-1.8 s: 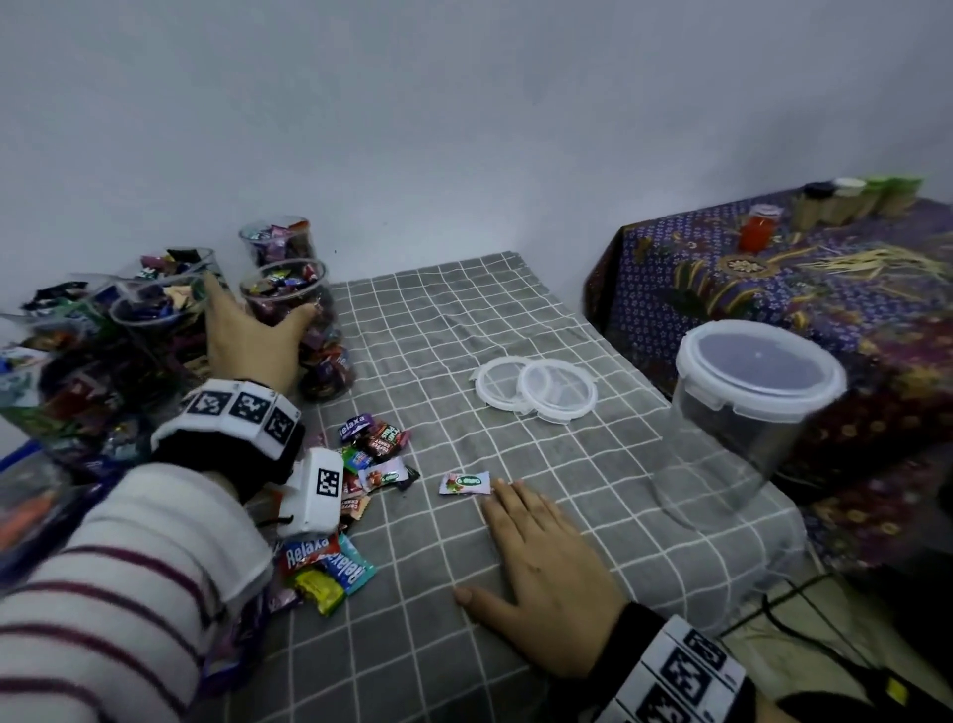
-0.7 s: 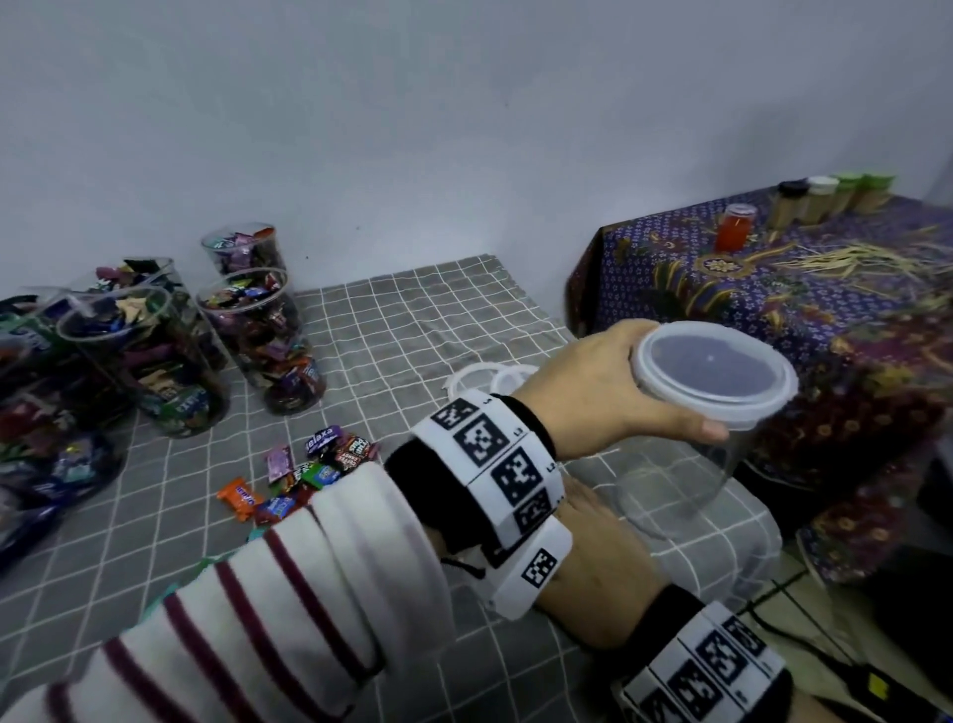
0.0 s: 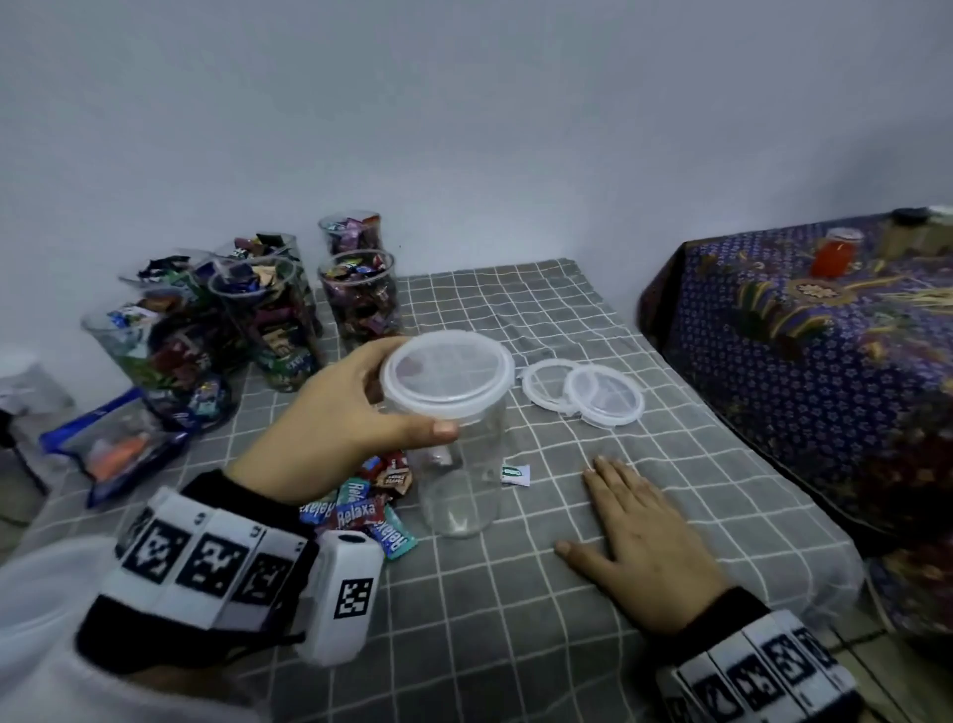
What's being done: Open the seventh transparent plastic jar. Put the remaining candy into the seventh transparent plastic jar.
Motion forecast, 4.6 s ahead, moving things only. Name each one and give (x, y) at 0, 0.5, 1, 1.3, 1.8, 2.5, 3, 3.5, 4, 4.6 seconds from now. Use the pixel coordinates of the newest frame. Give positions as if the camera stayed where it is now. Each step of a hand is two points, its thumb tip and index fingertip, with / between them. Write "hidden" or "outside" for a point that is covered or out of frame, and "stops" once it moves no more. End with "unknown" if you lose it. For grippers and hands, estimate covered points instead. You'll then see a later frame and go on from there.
round translucent jar lid: (448, 371) (432, 383) (417, 387) (429, 387) (441, 386) (432, 365) (566, 354) (540, 375) stops
left hand: (452, 442)/(443, 343) (441, 461)/(418, 356) (443, 478)/(430, 387) (453, 479)/(433, 385) (453, 480)/(427, 381) (452, 485)/(432, 393) (448, 484)/(421, 392) (444, 511)/(421, 411) (358, 501)/(355, 397) (381, 480)/(393, 449)
right hand: (583, 544)/(579, 455) (540, 513)/(561, 443) (437, 433)/(419, 385) (437, 433)/(436, 387) (437, 354)/(452, 373) (437, 279)/(466, 303) (592, 328)/(595, 339) (518, 425)/(515, 405) (466, 452)/(440, 400) (405, 443)/(375, 415)

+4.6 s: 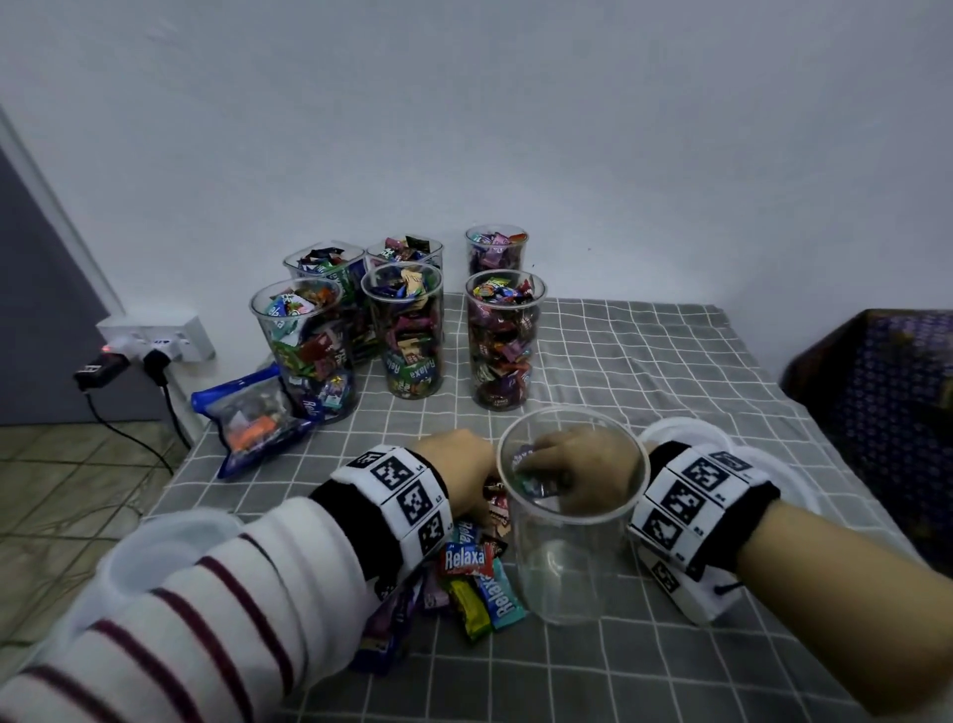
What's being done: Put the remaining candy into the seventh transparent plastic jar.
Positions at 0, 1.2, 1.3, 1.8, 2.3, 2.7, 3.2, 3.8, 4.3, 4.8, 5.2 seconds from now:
clear plastic jar: (569, 519) (569, 519) (569, 519) (569, 519) (580, 528) (583, 533) (658, 505) (696, 512) stops
handful of candies, blue and green wrappers: (539, 480) (594, 397) (579, 423) (554, 465) (575, 621) (578, 625) (638, 579) hidden hidden hidden hidden
handful of candies, gold and mixed wrappers: (479, 484) (503, 358) (507, 352) (523, 335) (578, 387) (619, 447) hidden hidden hidden hidden hidden
left hand: (490, 523)/(503, 489) (516, 370)/(527, 349) (520, 367)/(531, 343) (532, 352)/(553, 329) (597, 380)/(624, 363) (640, 457)/(659, 400) (561, 400)/(579, 357) (461, 481)/(459, 436) (449, 519)/(457, 479) (397, 663)/(454, 524) (425, 576)/(453, 542)
right hand: (523, 490)/(494, 449) (606, 430)/(605, 412) (593, 448)/(598, 425) (564, 481)/(552, 464) (580, 577)/(618, 397) (585, 565)/(607, 442) (647, 527)/(693, 423) (501, 543)/(506, 445) (502, 497)/(523, 479) (472, 635)/(451, 515) (485, 569)/(467, 545)

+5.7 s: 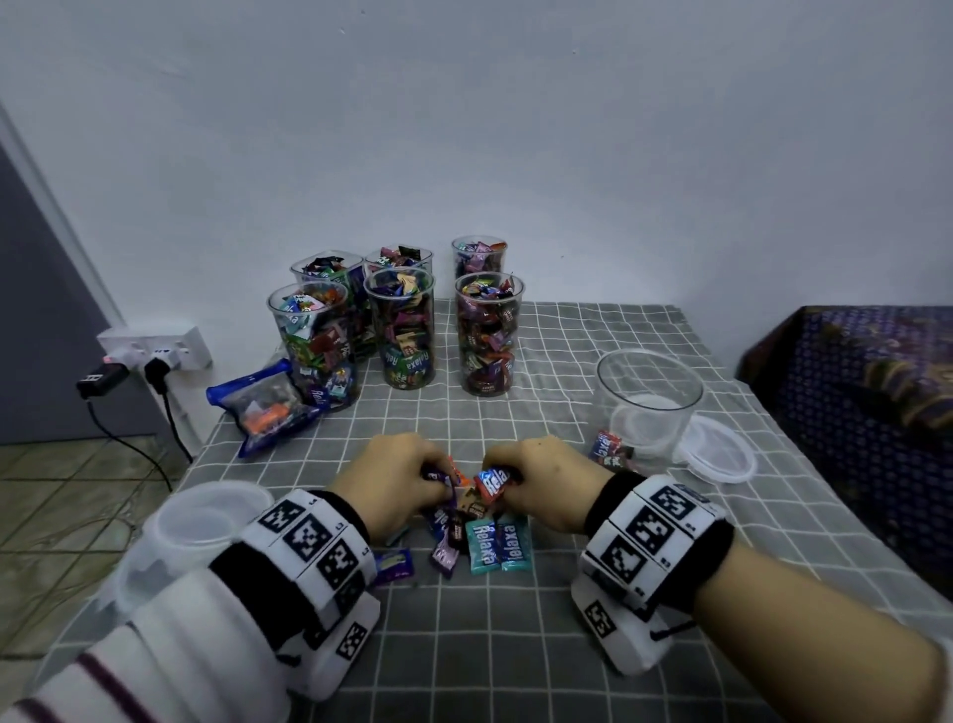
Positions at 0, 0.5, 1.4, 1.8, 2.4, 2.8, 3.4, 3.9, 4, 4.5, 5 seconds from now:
clear plastic jar: (639, 425) (639, 425) (630, 437) (590, 428) (483, 406) stops
handful of candies, red and blue wrappers: (493, 483) (575, 359) (617, 464) (578, 456) hidden hidden hidden hidden hidden hidden hidden
handful of candies, orange and purple wrappers: (448, 483) (443, 457) (448, 453) (459, 453) (476, 292) (489, 345) hidden hidden hidden hidden hidden
handful of candies, teal wrappers: hidden (502, 547) (502, 547) (502, 547) (502, 547) (502, 547) (502, 547) (483, 531) (481, 536) (479, 540) (491, 526)
left hand: (450, 488)/(457, 478) (451, 464)/(453, 459) (458, 462)/(460, 455) (467, 463)/(471, 457) (480, 311)/(489, 299) (493, 354)/(505, 334) (444, 402)/(441, 381) (469, 570)/(441, 482) (465, 575)/(458, 495) (446, 555)/(461, 518) (443, 528)/(452, 511)
right hand: (497, 486)/(480, 477) (565, 379)/(543, 361) (609, 386)/(638, 323) (576, 419)/(616, 327) (458, 398)/(497, 327) (460, 400)/(499, 343) (506, 441)/(536, 410) (484, 581)/(466, 472) (485, 588)/(462, 483) (489, 555)/(454, 503) (495, 526)/(474, 507)

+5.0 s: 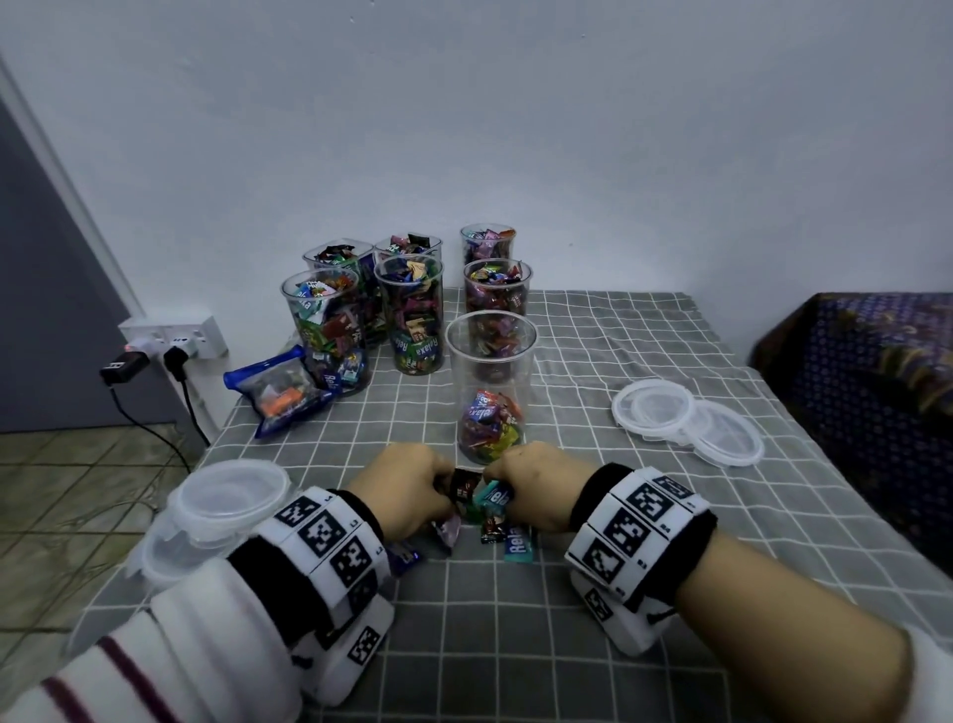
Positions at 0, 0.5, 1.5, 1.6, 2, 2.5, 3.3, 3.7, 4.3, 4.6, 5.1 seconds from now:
clear plastic jar: (491, 388) (491, 388) (491, 388) (491, 388) (490, 387) (493, 389) (462, 395) (426, 396) (432, 398) (431, 398) (451, 406)
handful of candies, teal wrappers: (496, 504) (524, 415) (493, 414) (493, 414) hidden hidden hidden hidden hidden hidden hidden
handful of candies, green, black and pink wrappers: (453, 499) (436, 417) (418, 331) (420, 319) (469, 295) (481, 338) hidden hidden hidden hidden hidden
bunch of three candies, brown, blue and purple: hidden hidden (458, 553) (458, 553) (458, 553) (458, 553) (458, 553) (463, 558) (414, 581) (437, 567) (493, 333)
left hand: (449, 504)/(458, 489) (434, 419)/(440, 417) (407, 335)/(402, 331) (411, 321)/(407, 316) (464, 307)/(461, 307) (482, 305)/(501, 294) (486, 379)/(442, 320) (444, 381)/(409, 324) (449, 384)/(417, 326) (449, 383)/(418, 326) (482, 398)/(437, 332)
right hand: (499, 503)/(480, 486) (524, 402)/(507, 393) (501, 304)/(505, 280) (486, 326)/(509, 280) (478, 374)/(503, 323) (475, 375)/(504, 324) (450, 410)/(473, 371) (492, 590)/(469, 515) (423, 574)/(383, 549) (450, 560)/(417, 547) (500, 346)/(488, 337)

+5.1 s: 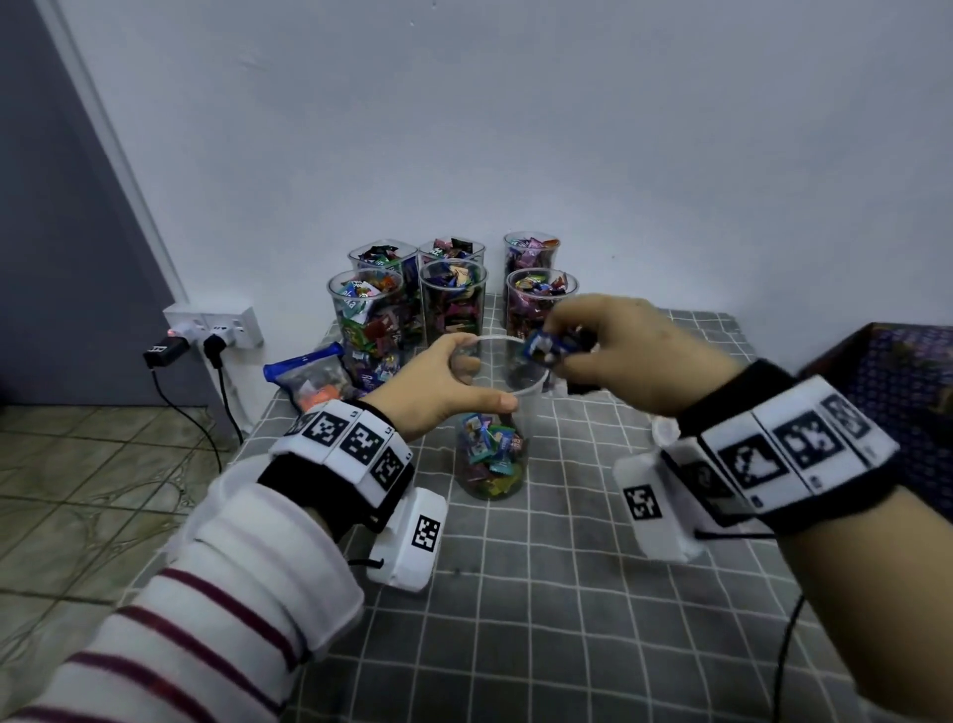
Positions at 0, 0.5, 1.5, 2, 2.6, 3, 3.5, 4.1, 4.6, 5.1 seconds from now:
clear plastic jar: (494, 419) (495, 422) (485, 399) (479, 381) (477, 382) (481, 387) (568, 400) (592, 388) stops
blue candy pouch: (314, 382) (314, 382) (314, 382) (320, 369) (326, 358) (268, 281) (454, 314) (515, 399) (512, 429) (517, 435)
bunch of three candies, brown, blue and purple: (549, 349) (489, 352) hidden hidden hidden hidden hidden hidden hidden hidden
left hand: (531, 414)/(482, 341) (517, 407)/(489, 346) (321, 322)/(327, 323) unknown
right hand: (554, 363)/(542, 352) (507, 343)/(483, 326) (457, 378)/(503, 319) (453, 356)/(499, 306) (449, 361)/(498, 309) (451, 362)/(500, 314) (542, 369)/(599, 324) (570, 324)/(558, 310) (520, 394)/(525, 413) (519, 401)/(528, 421)

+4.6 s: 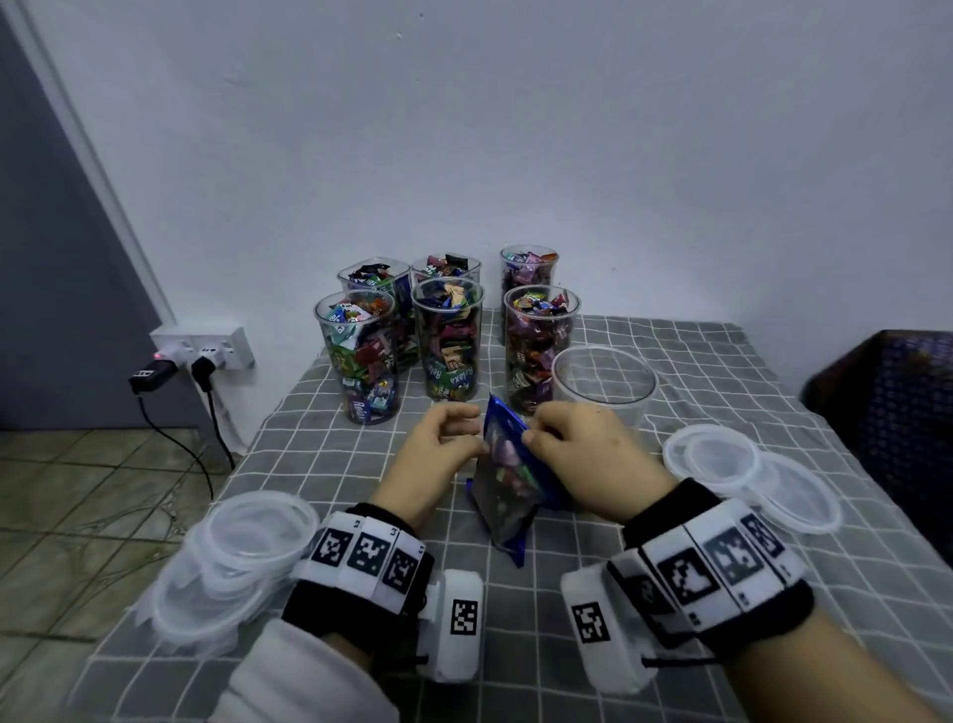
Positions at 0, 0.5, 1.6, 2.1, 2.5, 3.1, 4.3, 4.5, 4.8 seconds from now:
blue candy pouch: (514, 477) (516, 481) (509, 491) (509, 489) (502, 493) (512, 491) (522, 296) (584, 278) (662, 297)
left hand: (482, 440)/(487, 415) (511, 428)/(508, 454) (519, 430)/(513, 462) (506, 444)/(501, 467) (491, 455)/(499, 469) (487, 451)/(476, 453) (532, 310)/(502, 277) (573, 297)/(560, 263) (650, 365)/(600, 296)
right hand: (521, 426)/(528, 447) (521, 433)/(531, 457) (511, 440)/(502, 466) (509, 459)/(527, 475) (507, 470)/(525, 480) (541, 441)/(571, 462) (573, 346)/(505, 355) (635, 301)/(588, 300) (696, 296)/(680, 291)

